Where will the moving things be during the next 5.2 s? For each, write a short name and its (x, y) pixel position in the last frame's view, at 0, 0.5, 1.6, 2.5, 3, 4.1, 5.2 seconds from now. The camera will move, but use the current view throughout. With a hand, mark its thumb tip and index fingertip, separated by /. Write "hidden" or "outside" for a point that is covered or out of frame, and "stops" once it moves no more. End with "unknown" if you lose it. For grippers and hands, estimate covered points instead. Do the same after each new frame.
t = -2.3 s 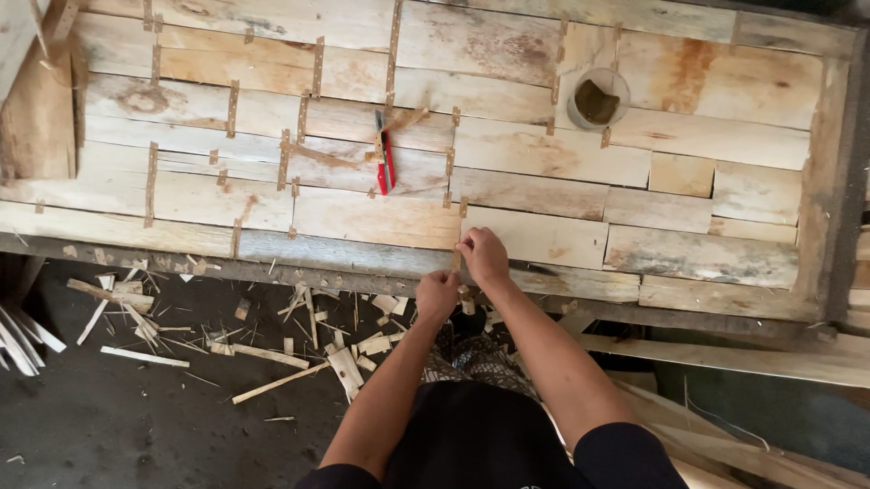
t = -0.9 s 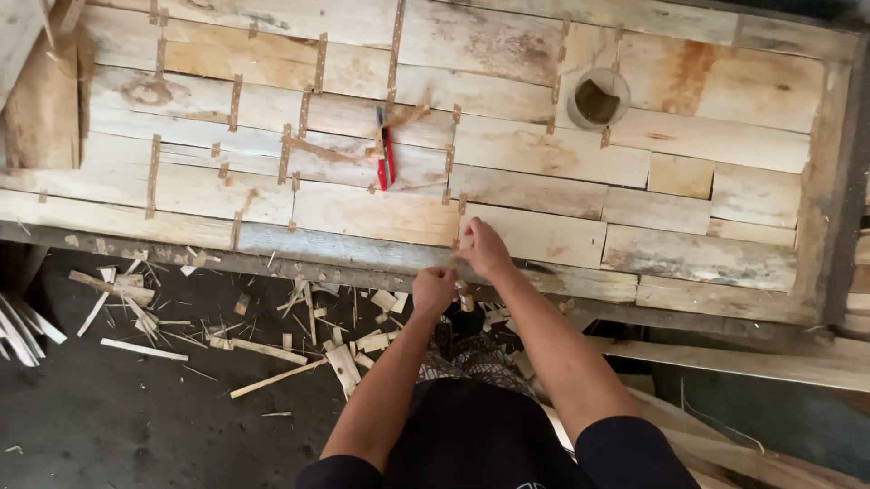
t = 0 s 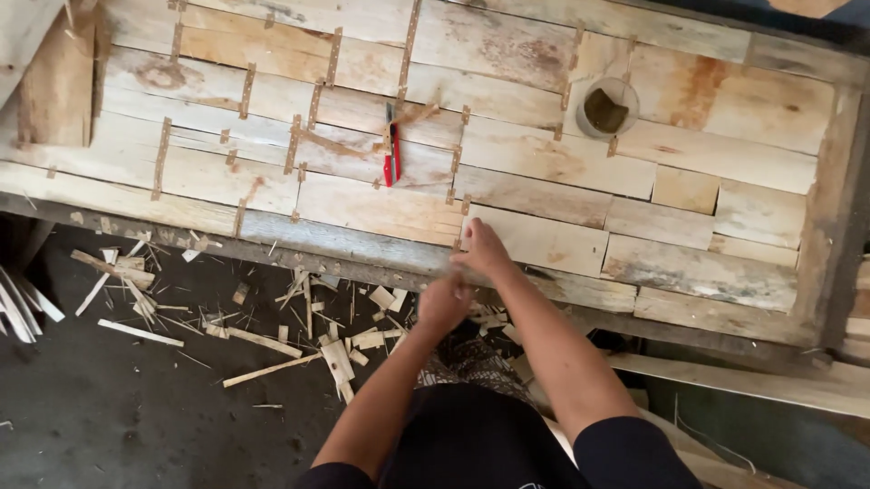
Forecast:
curly strip of brown paper tape: (464, 293) hidden (437, 295) (436, 288) (497, 252) hidden hidden
veneer strip with dark grey mottling: (699, 273) (699, 273) (699, 273) (699, 273) (699, 273) (719, 280) (698, 281)
left hand: (467, 289)/(461, 289) (442, 273)/(436, 272) (439, 256)/(435, 255) (441, 249)/(437, 246) (500, 245)/(493, 246) (592, 258)/(587, 258) (633, 286)/(626, 279)
right hand: (453, 259)/(470, 232) (450, 253)/(468, 237) (456, 222)/(469, 252) (464, 204)/(464, 249) (505, 242)/(504, 243) (659, 265)/(678, 245) (721, 282)/(757, 277)

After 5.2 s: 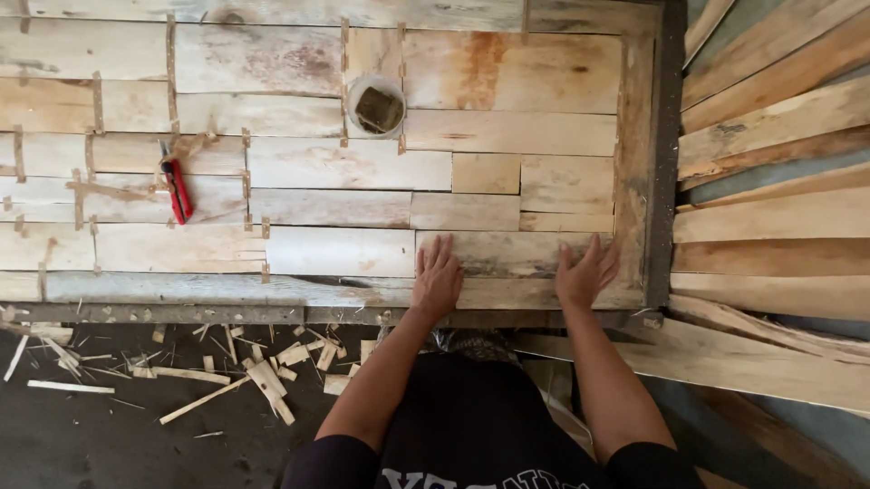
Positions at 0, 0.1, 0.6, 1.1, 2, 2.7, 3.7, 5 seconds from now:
red utility knife: (175, 185) (175, 185) (175, 185) (175, 185) (175, 185) (175, 185) (175, 185) (245, 191)
curly strip of brown paper tape: hidden hidden hidden hidden (406, 277) (414, 275) (374, 240) (262, 236)
left hand: (461, 271)/(457, 264) (461, 271)/(456, 265) (448, 269)/(447, 264) (397, 273)/(395, 271) (399, 261)/(394, 250) (402, 245)/(398, 245) (351, 228)/(351, 228) (219, 220)/(228, 226)
right hand: (563, 247)/(599, 234) (560, 249)/(597, 236) (470, 256)/(476, 230) (450, 263)/(451, 241) (448, 258)/(449, 237) (415, 225)/(418, 197) (394, 219)/(393, 196) (255, 205)/(269, 206)

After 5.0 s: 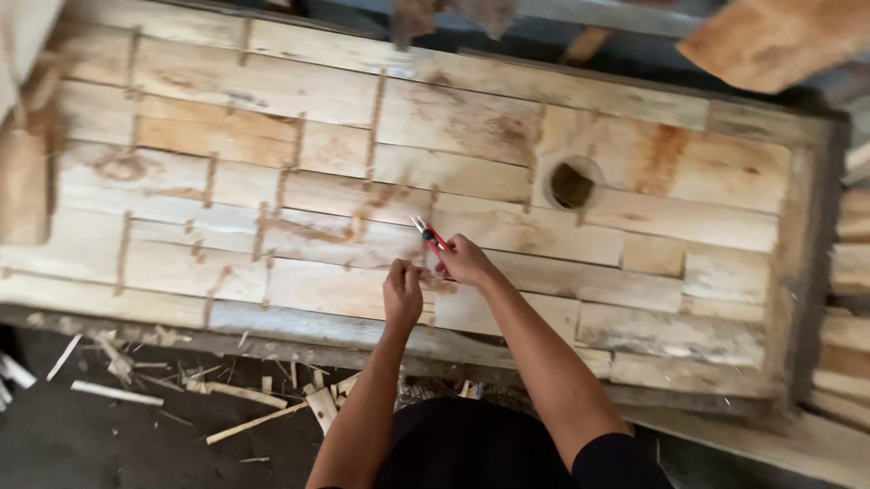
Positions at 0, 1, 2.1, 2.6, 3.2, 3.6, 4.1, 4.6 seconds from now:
red utility knife: (435, 239) (614, 288) (594, 288) stops
curly strip of brown paper tape: (436, 283) (482, 268) stops
left hand: (413, 265)/(417, 271) (559, 298)/(564, 267) (563, 302)/(567, 267) (563, 303)/(567, 266) (563, 296)/(567, 264) stops
right hand: (437, 252)/(444, 253) (602, 304)/(616, 277) (580, 315)/(597, 280) (574, 312)/(593, 280) (570, 312)/(594, 276) (571, 312)/(593, 275) (570, 312)/(591, 277) (576, 322)/(592, 285)

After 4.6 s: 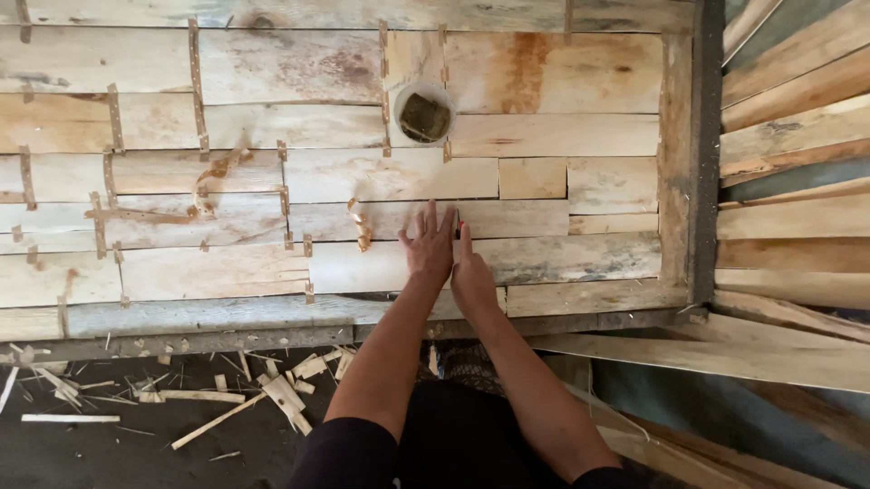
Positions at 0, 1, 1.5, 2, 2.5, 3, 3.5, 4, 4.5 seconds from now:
red utility knife: (461, 232) (460, 226) (460, 226) (459, 230) (462, 234) (465, 223) (463, 224) (463, 234) (482, 232)
right hand: (460, 266)/(469, 225) (461, 256)/(470, 217) (460, 256)/(470, 215) (458, 254)/(470, 217) (463, 263)/(474, 225) (465, 246)/(475, 209) (460, 244)/(472, 208) (462, 259)/(472, 223) (484, 256)/(491, 220)

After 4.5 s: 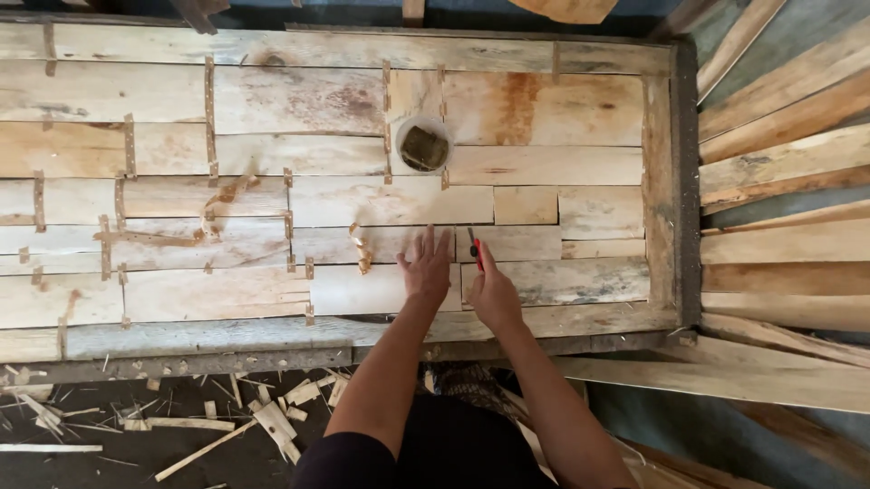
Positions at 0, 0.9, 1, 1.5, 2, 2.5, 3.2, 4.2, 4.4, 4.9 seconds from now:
red utility knife: (477, 253) (491, 251) (492, 251) (478, 248) (473, 250) (487, 255) (474, 280) (454, 329) stops
left hand: (446, 260)/(445, 231) (456, 241)/(455, 230) (455, 242)/(453, 239) (449, 254)/(447, 234) (445, 256)/(445, 230) (448, 257)/(448, 232) (428, 240)/(427, 226) (444, 256)/(445, 235) (446, 260)/(447, 236) (450, 260)/(449, 236)
right hand: (479, 275)/(485, 241) (501, 263)/(502, 248) (501, 262)/(503, 248) (490, 259)/(485, 239) (484, 265)/(479, 247) (493, 266)/(490, 247) (491, 289)/(488, 278) (524, 251)/(553, 231) (524, 250)/(553, 230) (533, 251)/(552, 235)

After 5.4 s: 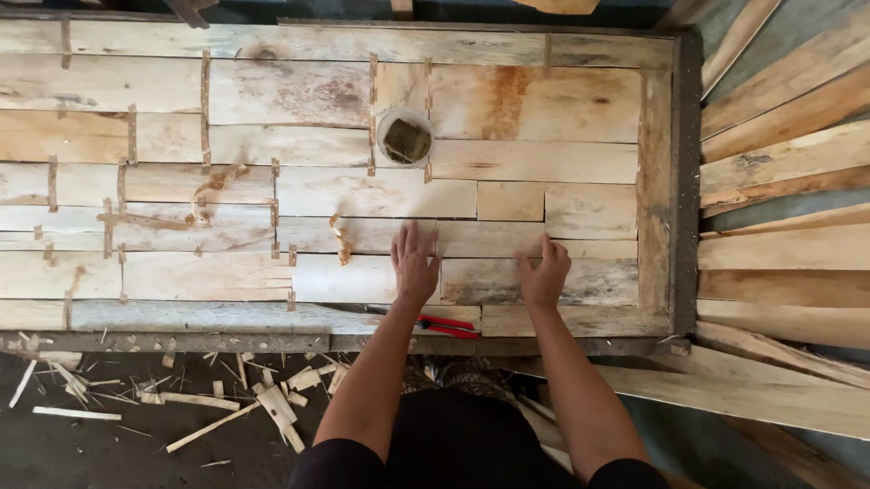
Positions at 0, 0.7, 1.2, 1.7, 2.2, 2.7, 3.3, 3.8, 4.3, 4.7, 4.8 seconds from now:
left hand: (437, 258)/(436, 230) (442, 253)/(436, 229) (442, 254)/(435, 233) (438, 252)/(436, 233) (437, 255)/(446, 232) (438, 257)/(446, 236) (426, 267)/(436, 252) (426, 272)/(434, 253) (427, 268)/(428, 254) (414, 272)/(420, 255) (415, 275)/(419, 257)
right hand: (519, 253)/(546, 234) (521, 256)/(543, 235) (521, 255)/(544, 233) (520, 255)/(542, 233) (515, 249)/(519, 227) (485, 249)/(488, 221) (461, 251)/(455, 228) (454, 250)/(446, 238) (450, 255)/(440, 238) (442, 259)/(438, 243) (439, 265)/(442, 248)

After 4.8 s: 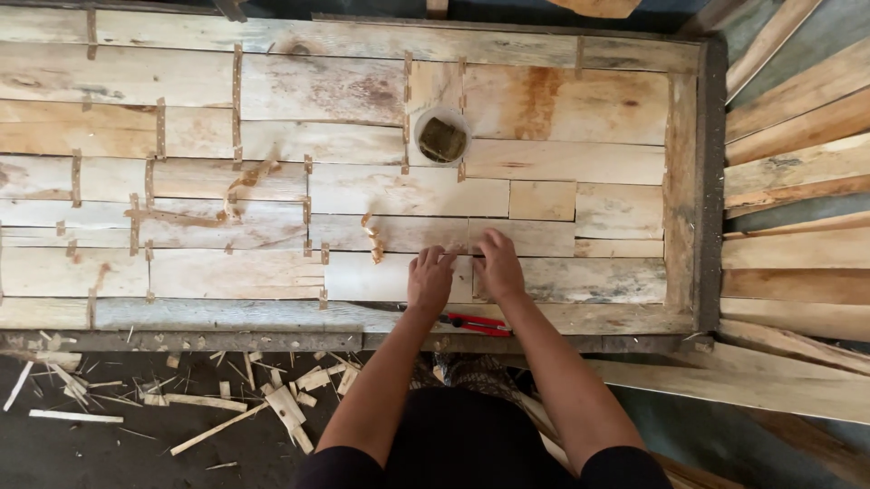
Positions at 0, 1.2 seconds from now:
left hand: (450, 271)/(455, 254) (377, 237)/(372, 237)
right hand: (474, 261)/(478, 244) (423, 256)/(429, 257)

